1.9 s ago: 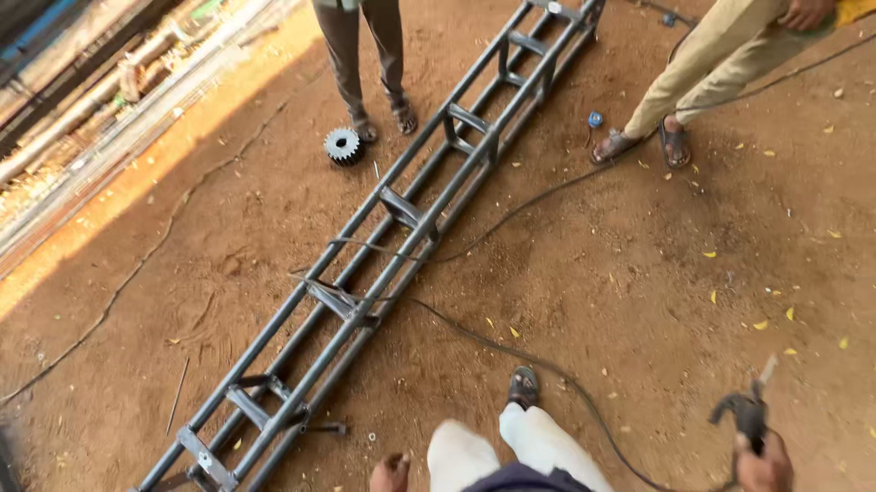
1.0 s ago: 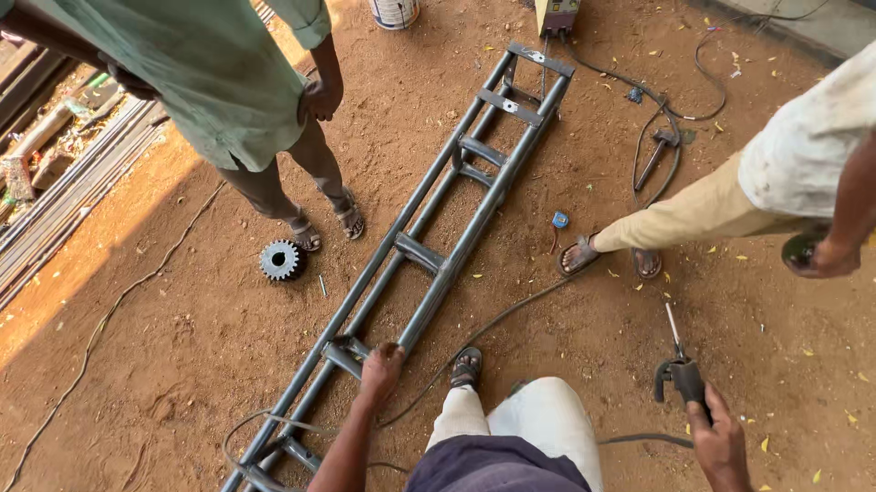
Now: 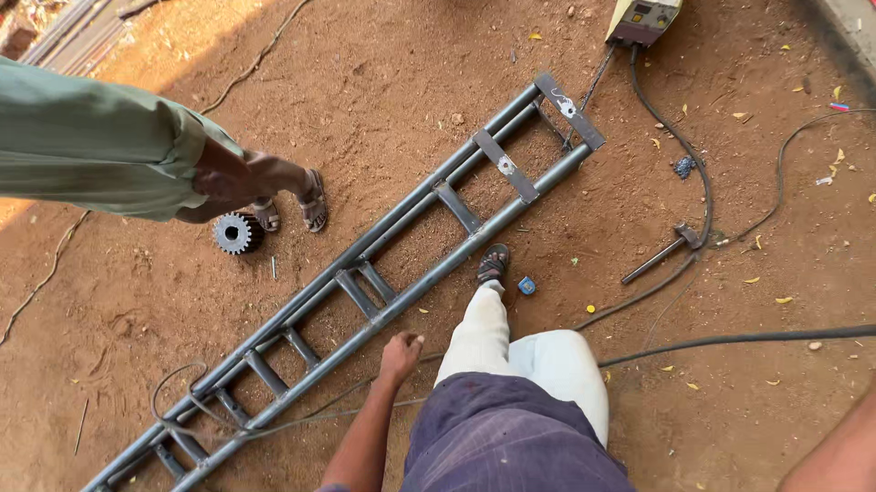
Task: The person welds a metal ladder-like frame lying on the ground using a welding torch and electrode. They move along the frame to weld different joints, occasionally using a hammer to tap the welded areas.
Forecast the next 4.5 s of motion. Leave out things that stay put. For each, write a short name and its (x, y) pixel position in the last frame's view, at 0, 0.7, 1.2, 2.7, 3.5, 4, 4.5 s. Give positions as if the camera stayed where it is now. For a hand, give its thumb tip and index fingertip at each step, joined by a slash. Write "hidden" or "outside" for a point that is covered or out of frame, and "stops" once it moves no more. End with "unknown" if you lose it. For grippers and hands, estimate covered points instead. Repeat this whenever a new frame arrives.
left hand: (422, 336)/(415, 335) (591, 317)/(578, 325) (610, 267)/(596, 275) (543, 168)/(529, 169) (578, 172)/(537, 165) (576, 175)/(548, 157) (575, 174)/(547, 157)
right hand: (865, 304)/(857, 301) outside (688, 10)/(683, 14) (527, 148)/(534, 132) (527, 156)/(528, 142) stops

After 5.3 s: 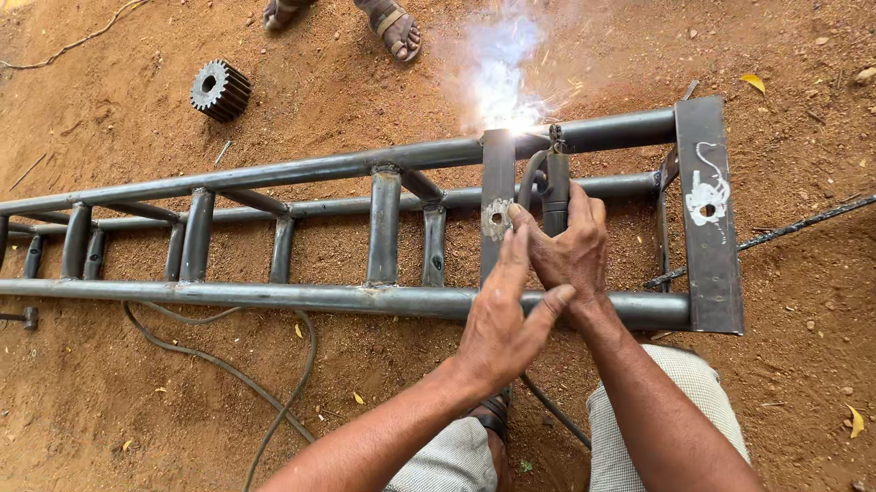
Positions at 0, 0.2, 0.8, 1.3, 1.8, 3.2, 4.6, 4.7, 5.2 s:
left hand: (572, 293)/(514, 224) (563, 272)/(506, 210) (560, 262)/(506, 212) (548, 247)/(505, 209) (538, 246)/(506, 211) (547, 247)/(520, 208) stops
right hand: (510, 214)/(553, 188) (514, 211)/(563, 182) (511, 214)/(563, 185) (514, 214)/(562, 185) (515, 212)/(564, 180) (527, 209)/(570, 171) stops

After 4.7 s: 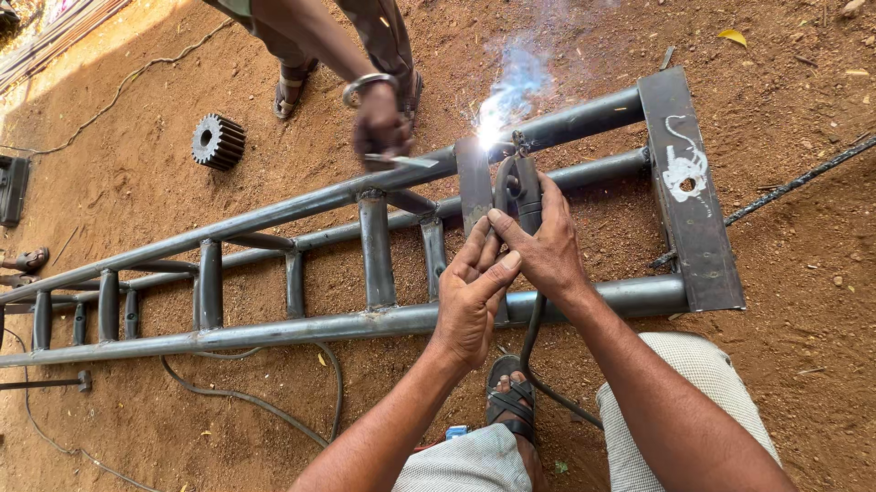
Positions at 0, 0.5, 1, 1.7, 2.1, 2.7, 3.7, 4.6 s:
black welding electrode holder with cable: (520, 193) (520, 193) (520, 193) (520, 194) (519, 193) (519, 194) (521, 194) (551, 275)
left hand: (510, 258)/(487, 220) (511, 260)/(487, 221) (510, 259)/(486, 223) (512, 260)/(485, 223) (510, 259)/(486, 222) (510, 259)/(487, 222) (523, 268)/(492, 219) (567, 453)/(557, 423)
right hand: (494, 218)/(536, 174) (495, 219)/(539, 174) (493, 218)/(538, 174) (493, 218)/(538, 174) (492, 219)/(538, 175) (492, 218)/(537, 177) (494, 215)/(534, 176) (530, 246)/(554, 231)

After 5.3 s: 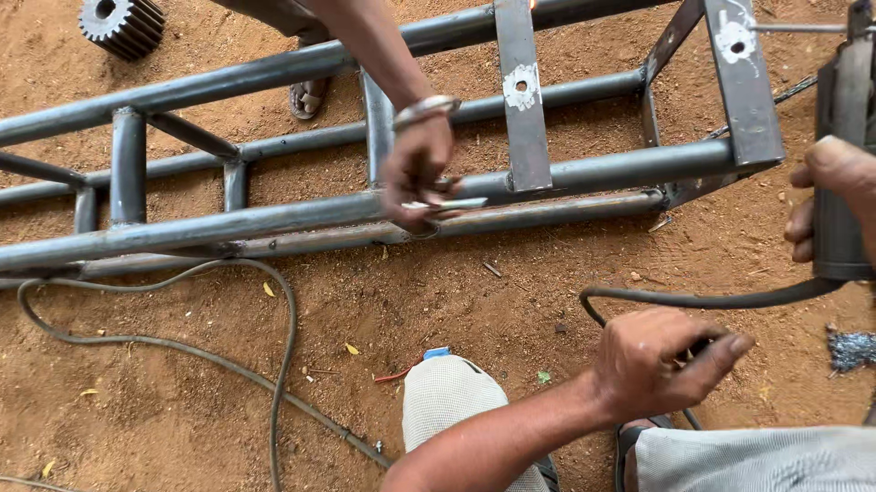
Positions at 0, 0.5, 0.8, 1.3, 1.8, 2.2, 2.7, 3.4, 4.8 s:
black welding electrode holder with cable: (846, 157) (665, 219) (677, 230) (667, 236) (643, 234) (634, 232) (630, 228) (630, 230) (619, 232)
left hand: (740, 343)/(716, 342) (666, 306)/(645, 274) (678, 308)/(643, 275) (683, 292)/(649, 266) (650, 280)/(627, 270) (636, 276)/(615, 265) (631, 271)/(613, 262) (625, 271)/(611, 263) (617, 271)/(609, 267)
right hand: (807, 161)/(796, 183) (640, 247)/(658, 204) (640, 264)/(694, 205) (632, 277)/(679, 209) (618, 273)/(654, 209) (604, 269)/(650, 204) (600, 268)/(648, 201) (596, 270)/(651, 202) (595, 272)/(639, 209)

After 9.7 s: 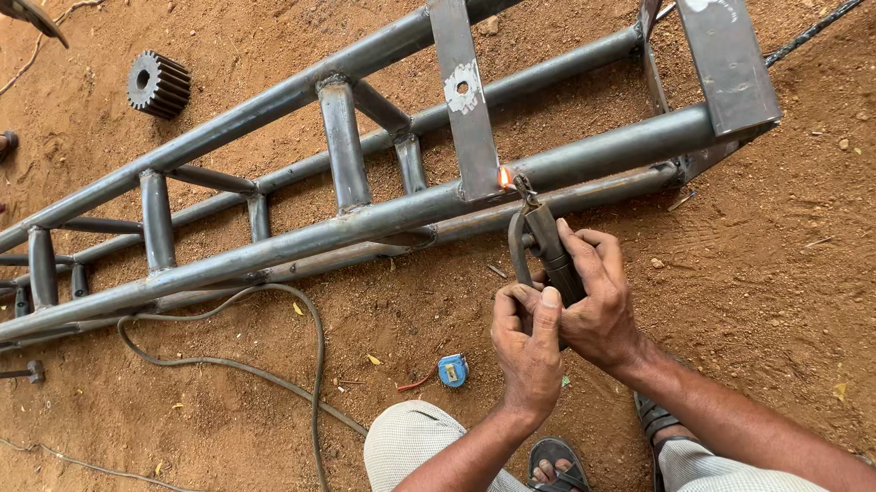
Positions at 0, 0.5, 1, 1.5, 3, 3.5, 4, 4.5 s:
black welding electrode holder with cable: (547, 253) (546, 252) (545, 252) (546, 251) (740, 261) (747, 269) (837, 271) outside
long welding electrode rod: hidden hidden hidden hidden hidden (540, 63) (540, 63) outside
left hand: (549, 296)/(543, 295) (549, 294)/(541, 293) (549, 295)/(541, 287) (548, 293)/(541, 281) (631, 421)/(612, 372) (654, 429)/(625, 384) (540, 179)/(492, 133) outside
right hand: (522, 298)/(563, 225) (521, 298)/(561, 224) (520, 299)/(560, 224) (518, 297)/(558, 224) (739, 276)/(743, 263) (755, 287)/(757, 270) (852, 294)/outside outside

